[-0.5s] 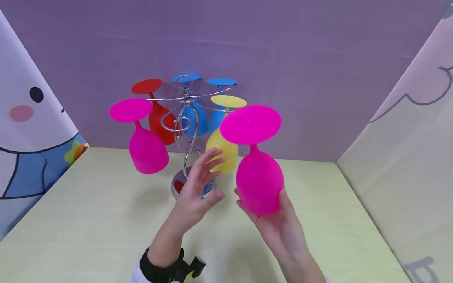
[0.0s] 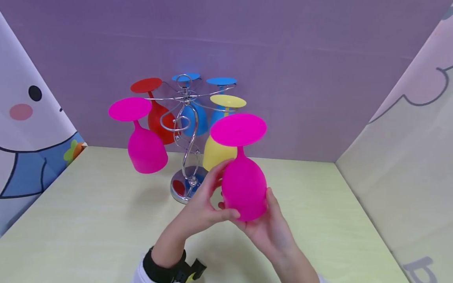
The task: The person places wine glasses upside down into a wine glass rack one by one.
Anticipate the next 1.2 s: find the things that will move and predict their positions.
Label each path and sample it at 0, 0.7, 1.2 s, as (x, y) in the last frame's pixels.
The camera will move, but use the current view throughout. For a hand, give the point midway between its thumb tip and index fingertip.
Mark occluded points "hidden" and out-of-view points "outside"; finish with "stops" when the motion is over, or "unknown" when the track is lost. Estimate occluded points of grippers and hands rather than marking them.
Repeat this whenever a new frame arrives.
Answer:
magenta plastic wine glass: (243, 173) (239, 173) (234, 165)

